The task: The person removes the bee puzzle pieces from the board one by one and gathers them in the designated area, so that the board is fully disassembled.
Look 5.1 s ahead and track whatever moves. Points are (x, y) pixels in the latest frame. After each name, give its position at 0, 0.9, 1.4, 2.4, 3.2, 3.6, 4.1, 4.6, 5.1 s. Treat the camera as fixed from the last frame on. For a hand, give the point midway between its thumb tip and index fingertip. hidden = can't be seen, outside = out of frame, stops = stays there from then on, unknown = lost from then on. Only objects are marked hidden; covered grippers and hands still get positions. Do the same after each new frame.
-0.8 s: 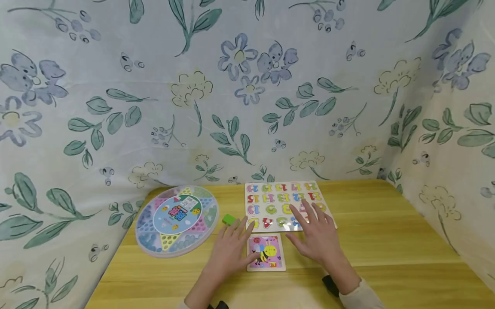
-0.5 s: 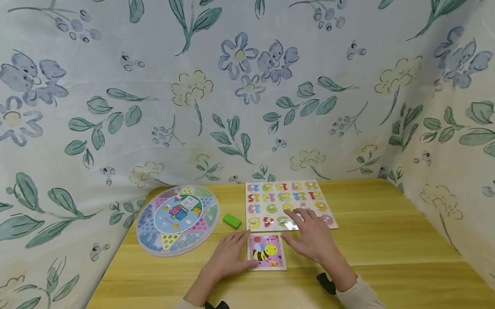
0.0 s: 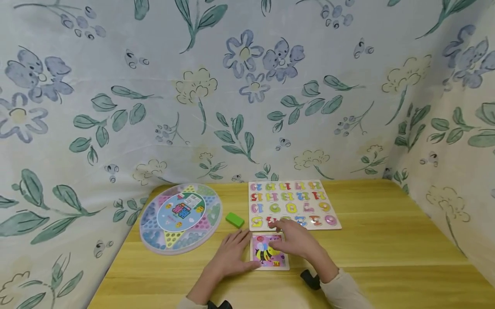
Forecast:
pink corner puzzle piece with red patch: (260, 240) (260, 240) (260, 241) (260, 240) (260, 239) (261, 238) (281, 238) (294, 240) (297, 240)
right hand: (273, 238) (263, 245) (263, 245) (262, 243) (262, 243) (264, 242) (286, 241) (300, 243) (303, 243)

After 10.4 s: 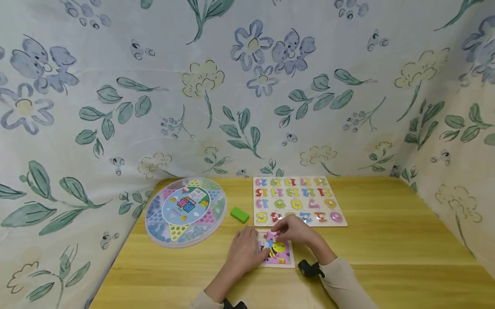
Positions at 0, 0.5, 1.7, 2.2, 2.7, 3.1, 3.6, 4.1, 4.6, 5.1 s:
pink edge puzzle piece with wing tip: (271, 236) (271, 239) (318, 236) (315, 235) (315, 235) hidden hidden hidden hidden hidden
pink corner puzzle piece with antennae: hidden hidden (283, 237) (283, 237) (283, 237) (283, 237) (283, 238) (283, 236) (288, 236) (308, 235)
right hand: (277, 238) (275, 242) (322, 239) (319, 237) (316, 238) (291, 240) (288, 241) (288, 240) (294, 237) (315, 237)

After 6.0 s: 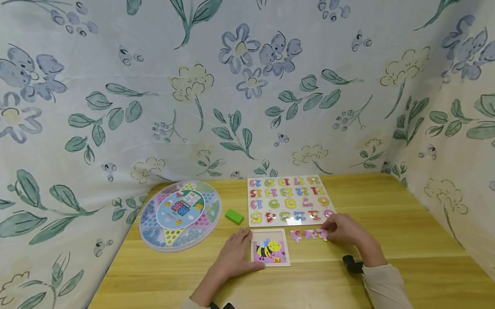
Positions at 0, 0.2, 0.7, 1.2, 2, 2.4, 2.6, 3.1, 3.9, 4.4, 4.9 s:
pink edge puzzle piece with bee wing and tail: (259, 247) (259, 247) (259, 247) (259, 247) (262, 248) (262, 247) (262, 247) (261, 245) (262, 245) (274, 245) (289, 246)
right hand: (329, 236) (329, 236) (307, 234) (272, 243) (262, 253) (261, 254) (262, 255) (261, 252) (262, 249) (276, 250) (291, 250)

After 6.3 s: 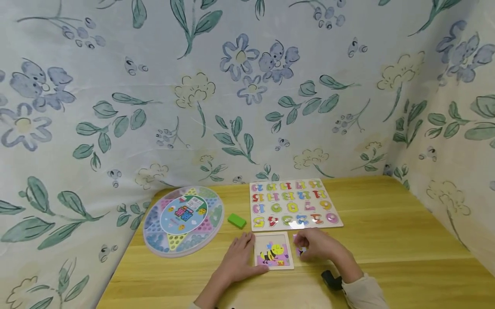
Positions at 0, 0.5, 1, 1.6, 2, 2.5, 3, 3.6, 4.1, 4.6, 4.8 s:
puzzle piece with striped bee body: (272, 251) (272, 250) (272, 250) (273, 248) (276, 247) (294, 249) (311, 249) (315, 248) (315, 249) hidden hidden
right hand: (303, 254) (278, 253) (275, 253) (276, 251) (280, 251) (298, 252) (315, 253) (321, 254) (319, 252) (290, 251) (286, 253)

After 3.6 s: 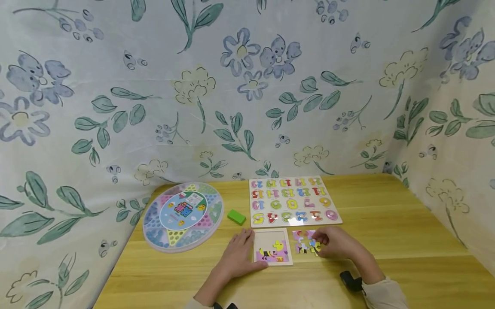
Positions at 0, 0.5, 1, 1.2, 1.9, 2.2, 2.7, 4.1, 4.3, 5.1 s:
puzzle piece with yellow bee face: (281, 246) (281, 246) (281, 246) (280, 246) (280, 246) (279, 246) (279, 245) (325, 246) stops
right hand: (320, 251) (318, 249) (290, 248) (285, 250) (285, 251) (284, 251) (284, 250) (335, 250) stops

